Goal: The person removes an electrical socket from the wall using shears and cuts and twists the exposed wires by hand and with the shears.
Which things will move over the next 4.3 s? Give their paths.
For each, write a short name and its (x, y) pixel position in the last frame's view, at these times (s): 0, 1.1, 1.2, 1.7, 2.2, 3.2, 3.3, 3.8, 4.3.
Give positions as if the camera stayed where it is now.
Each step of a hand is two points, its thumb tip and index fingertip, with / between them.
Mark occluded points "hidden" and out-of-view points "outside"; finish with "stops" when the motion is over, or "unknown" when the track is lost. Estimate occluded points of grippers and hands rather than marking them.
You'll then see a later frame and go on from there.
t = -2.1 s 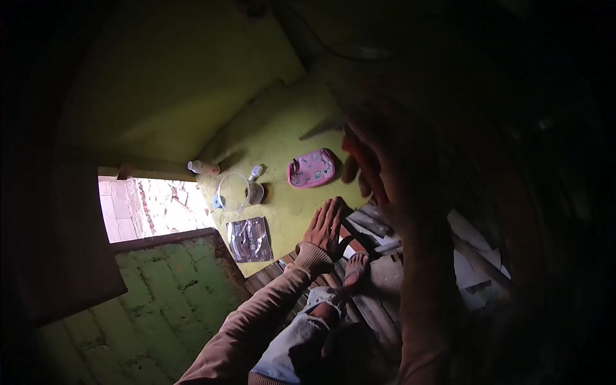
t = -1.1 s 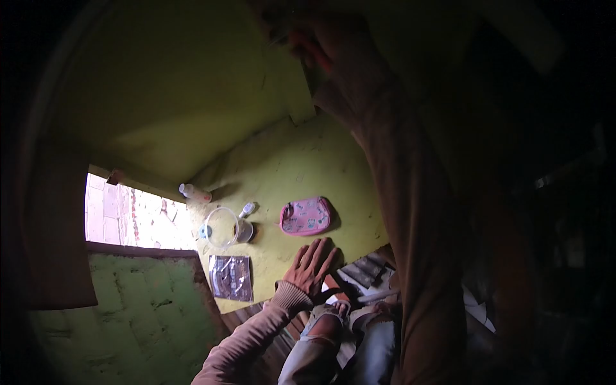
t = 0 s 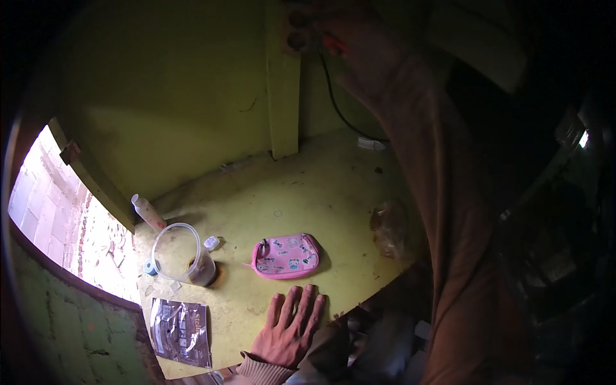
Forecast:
red-handled shears: (327, 37) (343, 45) (341, 46) (326, 36) (329, 38) (343, 38) (339, 39) (325, 30) (314, 20)
right hand: (327, 20)/(327, 29) (332, 31)/(334, 39) (330, 29)/(332, 39) (325, 22)/(324, 26) (321, 20)/(325, 27) (334, 26)/(334, 34) (332, 25)/(334, 36) (321, 19)/(316, 22) (328, 28)/(330, 24)

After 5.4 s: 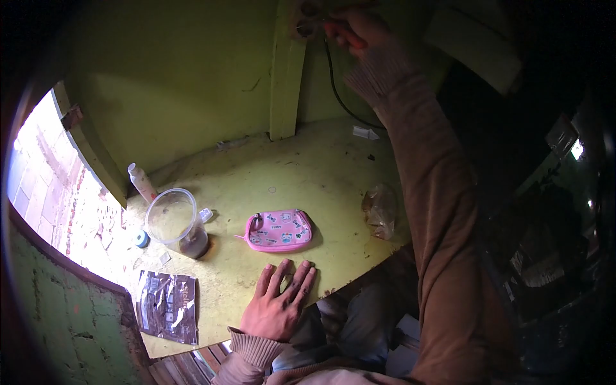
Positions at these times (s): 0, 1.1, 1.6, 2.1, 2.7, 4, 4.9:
red-handled shears: (332, 23) (334, 22) (311, 23) (346, 30) (331, 22) (318, 6) (335, 20)
right hand: (334, 10)/(328, 16) (336, 9)/(334, 17) (338, 28)/(342, 20) (343, 16)/(340, 20) (335, 10)/(334, 14) (334, 5)/(335, 8) (358, 14)/(365, 16)

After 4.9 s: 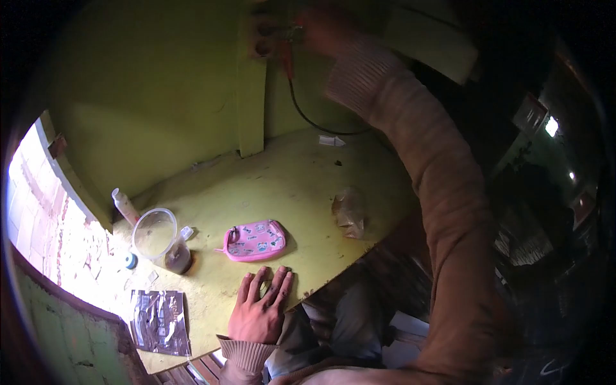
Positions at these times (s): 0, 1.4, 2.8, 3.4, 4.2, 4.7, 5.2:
red-handled shears: (288, 38) (267, 33) (287, 36) (275, 28) (285, 27) (278, 35) (266, 40)
left hand: (277, 307)/(288, 271) (293, 310)/(287, 273) unknown
right hand: (308, 30)/(315, 31) (272, 47)/(271, 42) (303, 32)/(300, 28) (294, 51)/(292, 47) (293, 43)/(296, 36) (312, 48)/(312, 41) (274, 41)/(276, 34)

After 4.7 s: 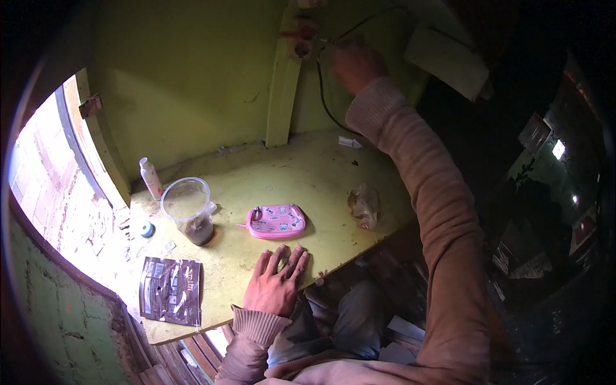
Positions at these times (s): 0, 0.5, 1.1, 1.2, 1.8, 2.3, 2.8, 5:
red-handled shears: (318, 40) (308, 43) (304, 48) (310, 48) (319, 34) (311, 50) (319, 174) (323, 183)
right hand: (346, 56)/(346, 50) (318, 46)/(318, 39) (326, 46)/(325, 43) (333, 44)/(332, 42) (326, 48)/(321, 42) (341, 57)/(337, 48) (336, 174)/(333, 168) unknown

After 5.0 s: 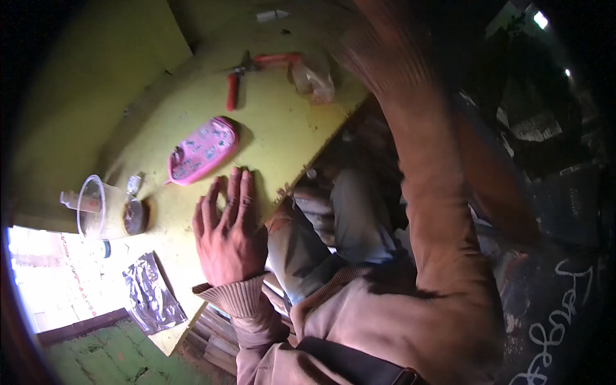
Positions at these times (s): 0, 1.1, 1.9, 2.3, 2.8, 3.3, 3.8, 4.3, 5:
red-handled shears: (246, 67) (246, 67) (246, 67) (246, 67) (246, 67) (246, 67) (246, 67) (242, 66) outside

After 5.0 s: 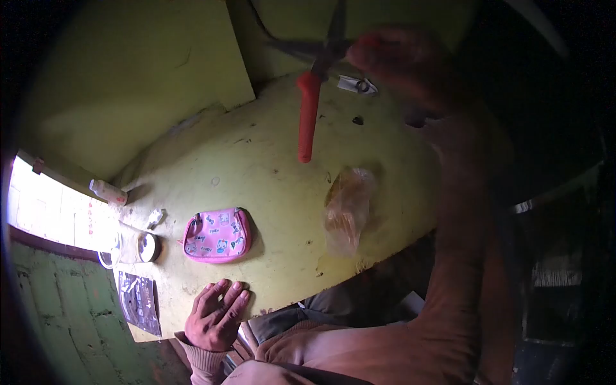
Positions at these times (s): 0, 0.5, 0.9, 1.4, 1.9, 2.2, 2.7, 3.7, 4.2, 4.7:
red-handled shears: (327, 60) (328, 24) (167, 85) outside (228, 2) outside outside outside outside hidden
left hand: (241, 309)/(246, 292) (242, 320)/(238, 295) (181, 138)/(166, 112) (192, 14)/(215, 31) (158, 20)/(170, 22) (195, 24)/(197, 18) (197, 31)/(185, 24) (144, 28)/(137, 21) (176, 25)/(181, 17) (191, 20)/(195, 17)
right hand: (352, 61)/(348, 65) (358, 13)/(360, 32) (210, 94)/(217, 97) (243, 18)/outside (213, 17)/(227, 20) outside/(218, 5) outside outside outside outside

